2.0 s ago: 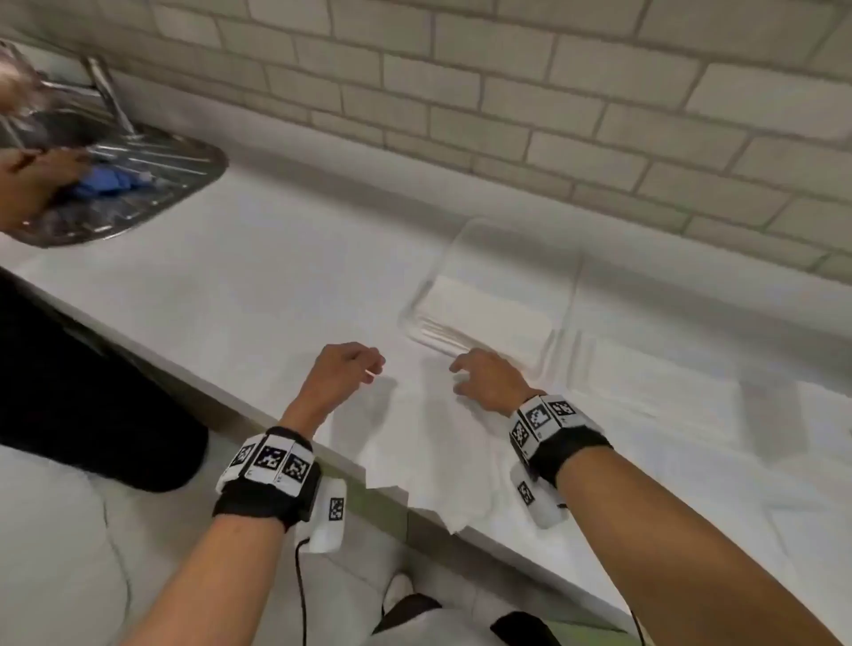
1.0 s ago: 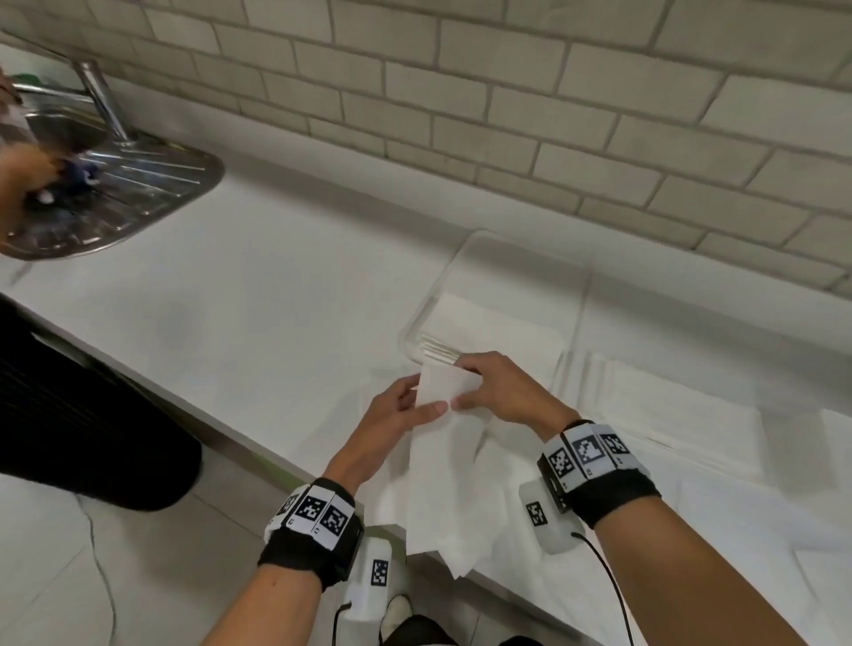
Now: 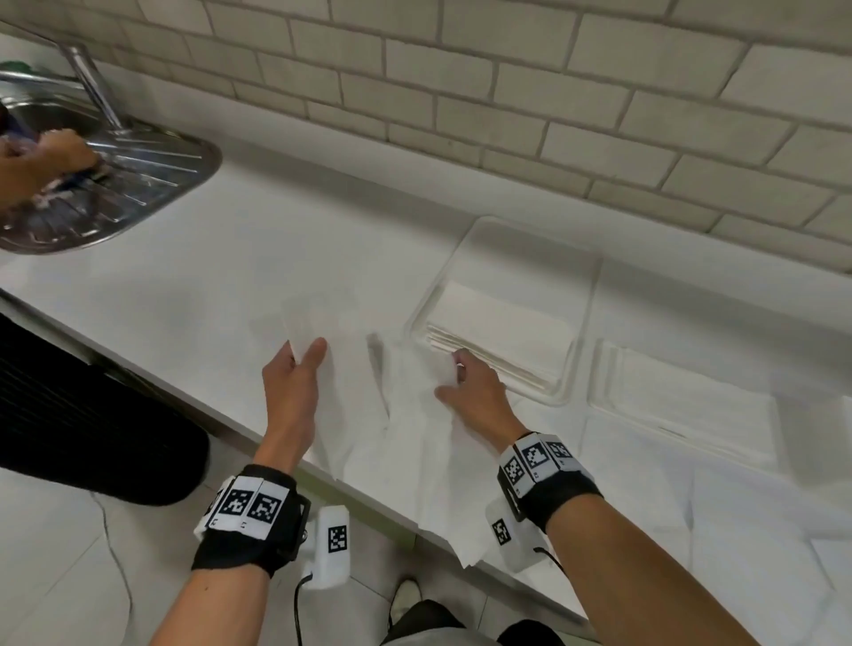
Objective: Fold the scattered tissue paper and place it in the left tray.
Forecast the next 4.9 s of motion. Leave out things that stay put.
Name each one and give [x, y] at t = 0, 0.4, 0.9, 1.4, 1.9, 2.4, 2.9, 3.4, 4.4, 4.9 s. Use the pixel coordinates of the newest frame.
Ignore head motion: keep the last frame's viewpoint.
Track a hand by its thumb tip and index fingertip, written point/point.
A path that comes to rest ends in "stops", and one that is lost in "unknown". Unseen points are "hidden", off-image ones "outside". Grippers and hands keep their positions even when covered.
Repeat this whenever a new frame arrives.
white folded tissues: [333, 386] [345, 345] [413, 379] [401, 369] [405, 361] [439, 385] [405, 361] [419, 350] [482, 342] [472, 343]
left hand: [323, 341]/[324, 329] [344, 313]/[352, 304] [402, 337]/[408, 338] [392, 333]/[399, 334] [396, 326]/[407, 324] [424, 342]/[442, 339] [389, 332]/[391, 326] [408, 334]/[409, 327] [470, 335]/[477, 326] [464, 352]/[457, 325]
right hand: [433, 393]/[440, 380] [433, 351]/[432, 351] [462, 348]/[460, 353] [467, 436]/[482, 400] [476, 416]/[481, 404] [456, 358]/[456, 348] [463, 467]/[446, 427] [472, 459]/[466, 445] [476, 350]/[507, 303] [482, 358]/[484, 336]

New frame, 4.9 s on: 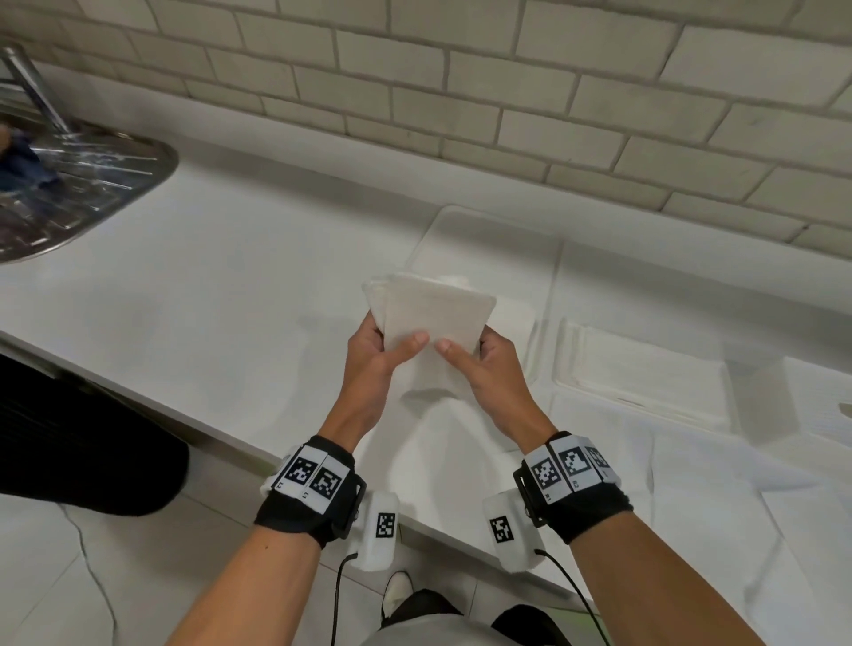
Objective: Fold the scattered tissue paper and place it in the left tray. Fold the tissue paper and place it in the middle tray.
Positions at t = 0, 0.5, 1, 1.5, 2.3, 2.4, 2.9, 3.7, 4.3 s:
white folded tissues: [431, 326] [436, 342] [447, 347] [457, 368] [442, 382] [444, 373] [446, 376] [448, 381] [752, 343]
left hand: [424, 336]/[415, 310] [427, 344]/[418, 318] [431, 337]/[431, 319] [429, 350]/[428, 341] [408, 388]/[405, 365] [407, 382]/[405, 354] [398, 387]/[400, 357] [388, 379]/[394, 359] [602, 336]/[603, 323]
right hand: [441, 340]/[443, 320] [441, 347]/[446, 330] [447, 338]/[452, 326] [490, 328]/[488, 330] [475, 393]/[478, 390] [479, 390]/[482, 373] [479, 390]/[483, 392] [491, 390]/[486, 383] [738, 359]/[736, 365]

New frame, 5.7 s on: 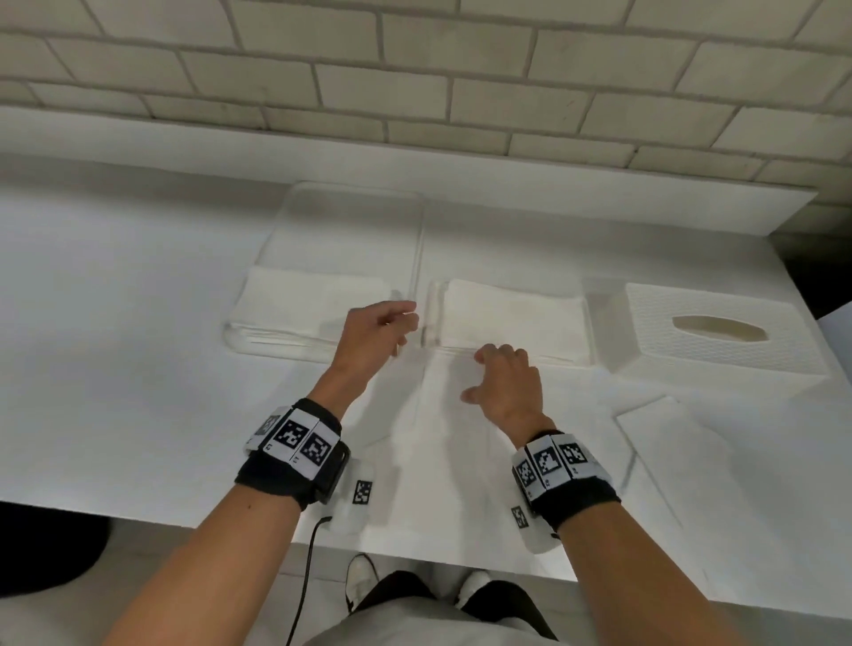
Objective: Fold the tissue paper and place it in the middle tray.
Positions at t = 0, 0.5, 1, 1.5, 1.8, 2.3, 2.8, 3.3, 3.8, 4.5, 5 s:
white folded tissues: [437, 446] [408, 418] [342, 370] [405, 380] [429, 382] [425, 352] [423, 364] [411, 411] [401, 398] [392, 403] [507, 337]
left hand: [412, 321]/[412, 307] [421, 378]/[424, 369] [350, 321]/[355, 323] [382, 308]/[396, 311] [399, 298]/[443, 317] [418, 343]/[421, 328] [421, 355]/[415, 328] [427, 373]/[422, 369] [369, 382]/[372, 364] [359, 393]/[360, 370] [451, 328]/[449, 318]
right hand: [464, 391]/[479, 357] [437, 360]/[439, 348] [400, 466]/[392, 430] [434, 359]/[438, 333] [440, 350]/[453, 337] [446, 349]/[447, 333] [433, 365]/[436, 340] [446, 360]/[443, 360] [459, 385]/[458, 382] [448, 403]/[447, 392] [559, 344]/[559, 339]

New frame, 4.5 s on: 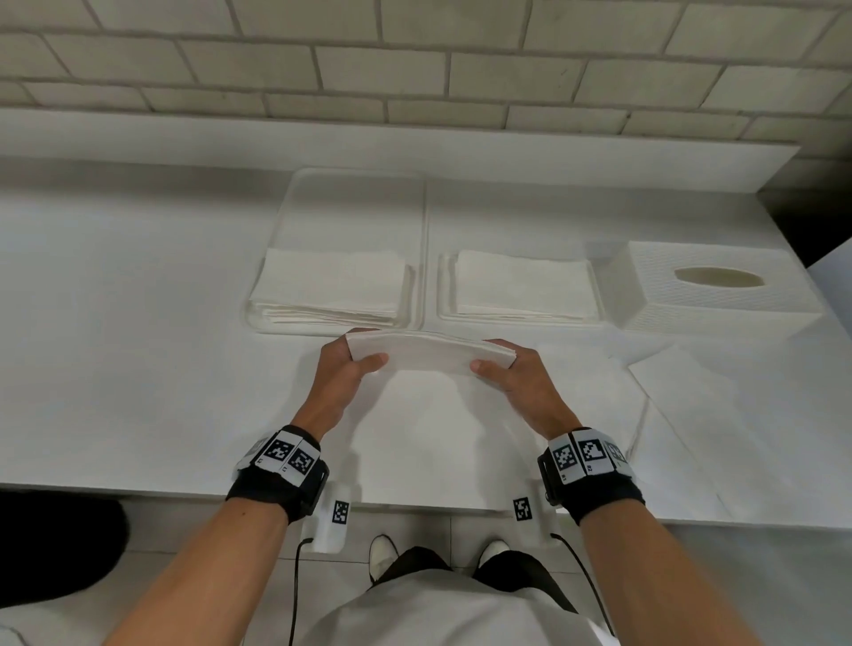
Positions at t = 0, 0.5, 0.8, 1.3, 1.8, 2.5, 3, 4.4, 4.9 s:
white folded tissues: [430, 353] [522, 290] [527, 267] [520, 285] [489, 282] stops
white folded tissues: hidden hidden [533, 415] [533, 415] [533, 415] [537, 375] [491, 319] [569, 340] [561, 353]
left hand: [386, 359]/[386, 336] [470, 291]/[468, 281] [486, 261]/[462, 247] [486, 282]/[456, 263] [521, 267]/[511, 248] [546, 337]/[546, 340] [493, 282]/[485, 293] [581, 299]/[578, 306] [571, 312]/[567, 314]
right hand: [472, 362]/[469, 352] [572, 298]/[572, 294] [579, 265]/[595, 253] [568, 289]/[585, 276] [570, 354]/[574, 326] [564, 341]/[576, 309] [532, 440]/[525, 416] [680, 375]/[694, 365] [673, 388]/[713, 374]

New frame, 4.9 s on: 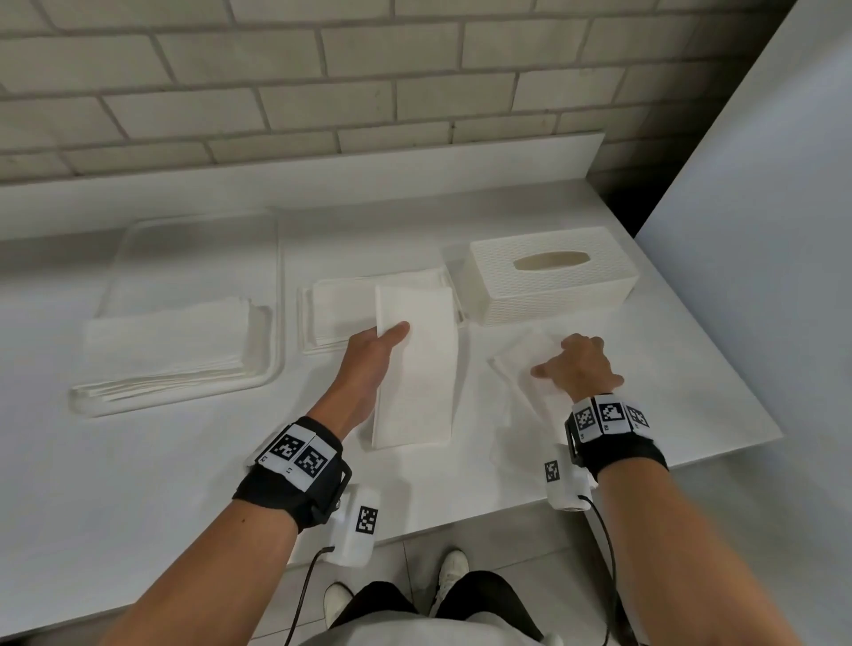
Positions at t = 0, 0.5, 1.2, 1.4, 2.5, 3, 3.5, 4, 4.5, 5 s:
white folded tissues: [415, 365] [410, 359] [442, 360] [420, 358] [383, 346] [349, 329] [354, 339] [354, 367] [353, 367] [345, 381]
left hand: [409, 324]/[411, 326] [397, 308]/[383, 312] [433, 320]/[440, 320] [415, 314]/[415, 312] [368, 297]/[397, 303] [348, 329]/[346, 312] [349, 340]/[344, 321] [332, 376]/[331, 363] [305, 374]/[300, 355] [300, 396]/[295, 380]
right hand: [532, 371]/[565, 349] [547, 326]/[560, 334] [480, 315]/[479, 320] [563, 377]/[593, 360] [390, 306]/[401, 294] [368, 326]/[364, 310] [361, 344]/[360, 327] [386, 342]/[383, 337] [390, 359]/[384, 352] [382, 384]/[381, 374]

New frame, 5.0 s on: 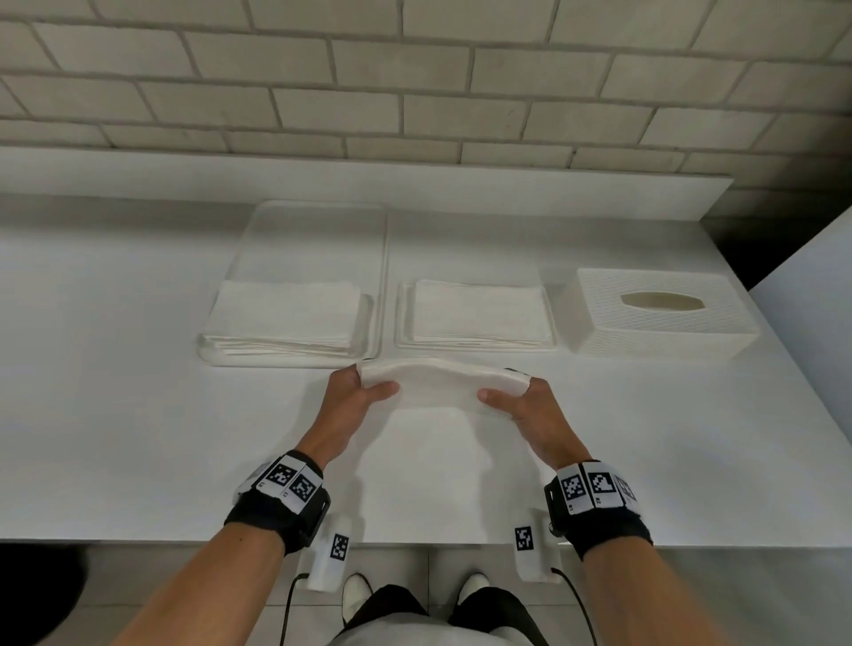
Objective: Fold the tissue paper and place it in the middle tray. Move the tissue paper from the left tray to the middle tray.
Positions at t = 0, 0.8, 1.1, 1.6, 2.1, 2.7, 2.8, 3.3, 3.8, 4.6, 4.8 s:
white folded tissues: [442, 381] [443, 382] [462, 367] [482, 293] [480, 308] [488, 306] stops
thick stack of white tissues: [284, 318] [284, 318] [284, 318] [284, 318] [284, 318] [284, 318] [284, 318] [280, 315] [273, 312] [360, 236] [380, 291]
left hand: [398, 386]/[397, 371] [395, 383]/[393, 361] [406, 357]/[409, 346] [436, 291]/[420, 279] [437, 308]/[430, 304] [295, 264]/[280, 245] [251, 283]/[238, 269] [245, 303]/[214, 307] [247, 287]/[238, 298] [304, 208]/[299, 204] [333, 272]/[332, 265]
right hand: [478, 391]/[477, 381] [481, 397]/[479, 384] [521, 377]/[516, 376] [540, 291]/[546, 282] [529, 314]/[537, 311] [389, 272]/[396, 282] [359, 290]/[379, 297] [341, 313]/[352, 318] [342, 317]/[357, 321] [487, 261]/[425, 262] [505, 257]/[436, 286]

